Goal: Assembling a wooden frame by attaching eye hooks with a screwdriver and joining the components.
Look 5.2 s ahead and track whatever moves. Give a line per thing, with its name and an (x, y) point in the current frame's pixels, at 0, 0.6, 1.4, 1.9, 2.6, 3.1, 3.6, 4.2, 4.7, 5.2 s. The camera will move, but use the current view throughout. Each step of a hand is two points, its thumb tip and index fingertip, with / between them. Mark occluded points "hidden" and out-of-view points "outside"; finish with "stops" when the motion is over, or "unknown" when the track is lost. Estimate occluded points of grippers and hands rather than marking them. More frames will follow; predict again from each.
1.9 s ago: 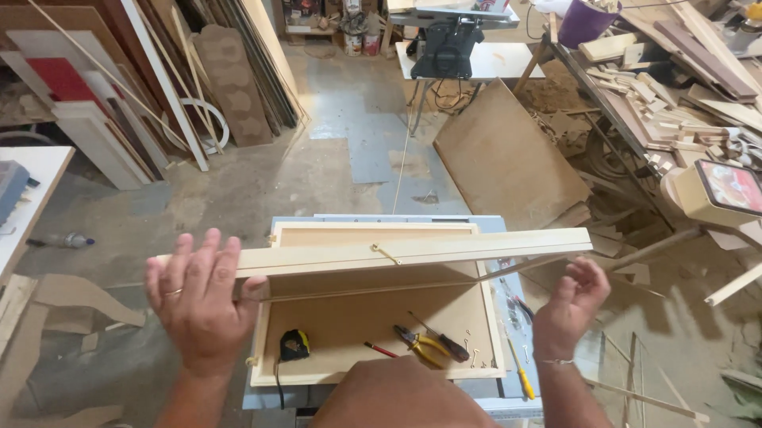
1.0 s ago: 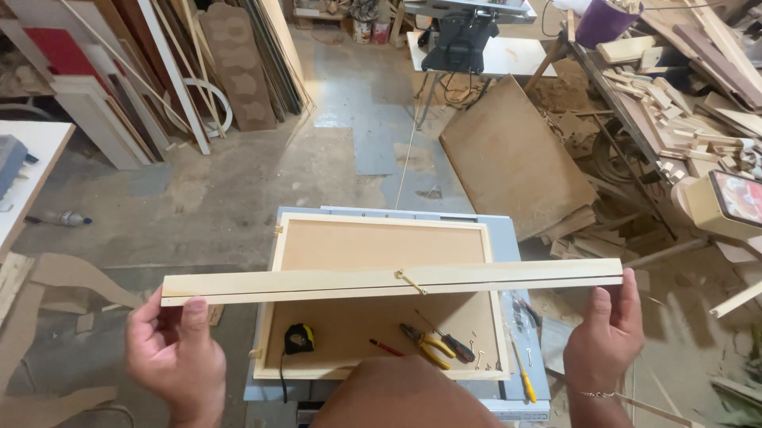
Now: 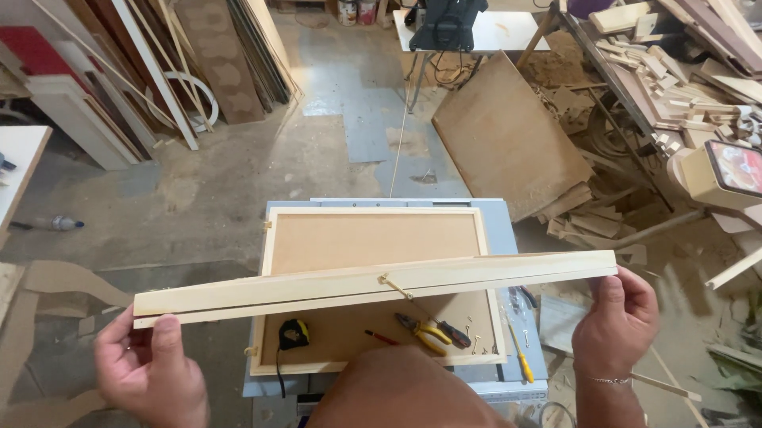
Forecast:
wooden display frame with clear front and brass latch: (379, 287) (378, 291) (376, 294) (376, 293) (377, 292) (368, 296) (364, 293) (367, 288) (353, 271) (376, 255)
left hand: (166, 314)/(134, 312) (160, 330)/(133, 303) (180, 352)/(136, 299) (185, 344)/(150, 301) (197, 343)/(155, 299) (181, 333)/(162, 302) unknown
right hand: (612, 276)/(616, 270) (617, 282)/(617, 274) (631, 295)/(613, 276) (619, 286)/(610, 269) (619, 284)/(611, 265) (606, 286)/(608, 261) (598, 291)/(608, 259) (590, 274)/(614, 241) (479, 266)/(478, 215) (460, 266)/(458, 221)

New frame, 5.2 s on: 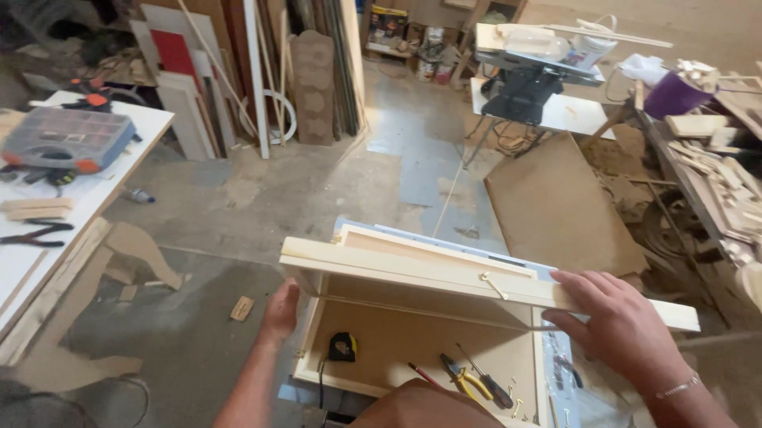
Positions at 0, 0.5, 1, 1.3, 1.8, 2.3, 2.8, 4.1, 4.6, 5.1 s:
wooden display frame with clear front and brass latch: (452, 291) (453, 309) (430, 278) (491, 257) (501, 294) (559, 312) (560, 347) (586, 320) (576, 301) (567, 296)
left hand: (294, 286)/(296, 281) (296, 275)/(293, 272) (233, 210)/(258, 212) (272, 168)/(283, 179) (404, 209)/(393, 216) (448, 208)/(433, 207) (433, 225)/(431, 228) (482, 128)/(473, 148) (486, 86)/(476, 112) (479, 87)/(471, 107)
right hand: (548, 319)/(553, 276) (530, 338)/(552, 312) (603, 356)/(623, 330) (596, 338)/(593, 332) (550, 337)/(546, 326) (677, 340)/(666, 303) outside outside outside outside

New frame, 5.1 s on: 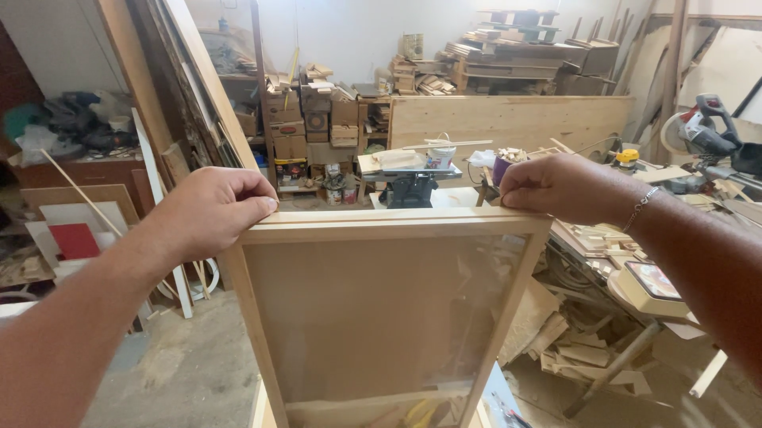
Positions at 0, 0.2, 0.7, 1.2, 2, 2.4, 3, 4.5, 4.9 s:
wooden display frame with clear front and brass latch: (381, 319) (380, 318) (384, 302) (378, 296) (384, 297) (382, 287) (379, 322) (371, 326) (373, 312)
left hand: (268, 206)/(273, 218) (269, 207)/(275, 218) (264, 187)/(269, 193) (272, 174)/(276, 181) (276, 201)/(282, 207) (278, 198)/(286, 203) (279, 213)/(287, 220) (279, 220)/(285, 226) (270, 219)/(277, 224)
right hand: (509, 200)/(507, 209) (506, 202)/(507, 209) (507, 188)/(508, 198) (505, 185)/(505, 194) (499, 196)/(500, 195) (501, 201)/(500, 206) (493, 217)/(490, 218) (502, 256)/(499, 240) (500, 246)/(496, 232)

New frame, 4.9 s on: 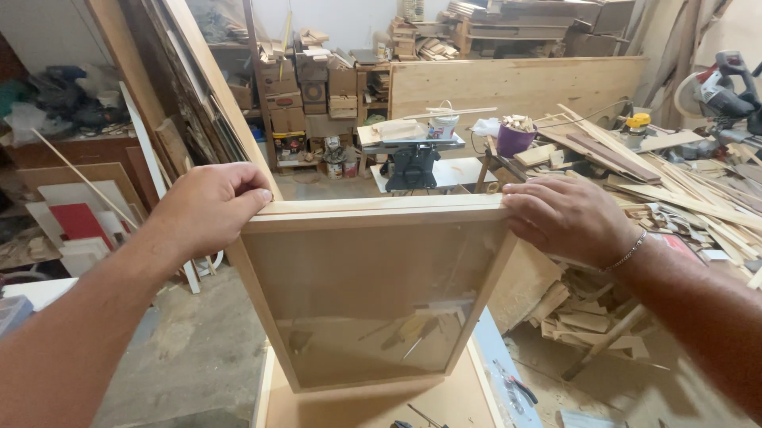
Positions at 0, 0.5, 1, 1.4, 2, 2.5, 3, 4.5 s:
wooden display frame with clear front and brass latch: (374, 291) (372, 286) (373, 288) (389, 291) (454, 277) (437, 284) (432, 287) (360, 346)
left hand: (262, 198)/(271, 203) (267, 196)/(273, 209) (270, 202)/(273, 209) (411, 244)/(411, 210) (458, 244)/(453, 220) (465, 252)/(452, 229) (467, 254)/(456, 230) (215, 391)/(213, 393)
right hand: (506, 220)/(502, 206) (501, 224)/(504, 206) (498, 231)/(506, 212) (505, 231)/(510, 199) (480, 346)/(477, 329) (491, 341)/(484, 337) (488, 345)/(478, 333) (440, 330)/(447, 303)

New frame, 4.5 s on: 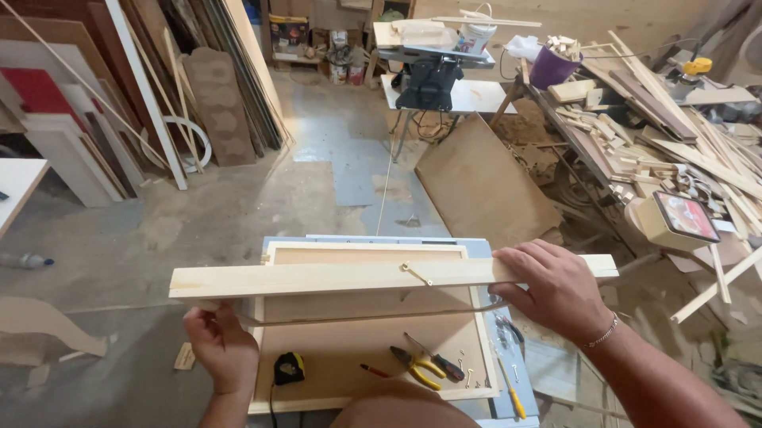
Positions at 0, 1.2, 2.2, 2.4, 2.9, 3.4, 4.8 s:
wooden display frame with clear front and brass latch: (387, 288) (386, 295) (394, 300) (394, 303) (392, 306) (385, 308) (391, 305)
left hand: (220, 310)/(218, 312) (208, 304)/(196, 298) (203, 310)/(185, 308) (198, 321)/(182, 323) (195, 324)/(179, 326) (181, 331)/(137, 336) (199, 339)/(170, 318)
right hand: (487, 289)/(499, 259) (613, 275)/(626, 262) (603, 300)/(610, 293) (605, 309)/(615, 307) (612, 309)/(611, 307) (621, 307)/(581, 279) (616, 304)/(578, 282)

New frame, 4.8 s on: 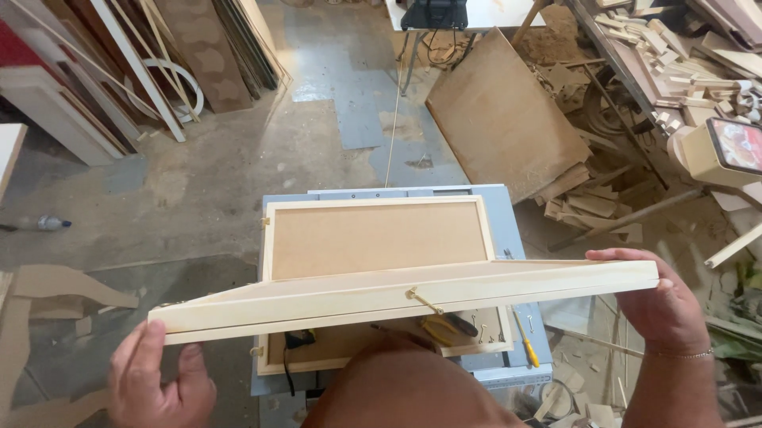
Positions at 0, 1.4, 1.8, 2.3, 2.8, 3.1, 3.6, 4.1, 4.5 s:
left hand: (191, 342)/(154, 324) (190, 323)/(166, 312) stops
right hand: (663, 284)/(615, 255) (420, 307)/(423, 303) (424, 295)/(436, 287) (421, 289)/(433, 288) (423, 292)/(431, 286) (419, 290)/(423, 287) (424, 296)/(428, 296) (423, 302)/(427, 297) (422, 290)/(435, 294)

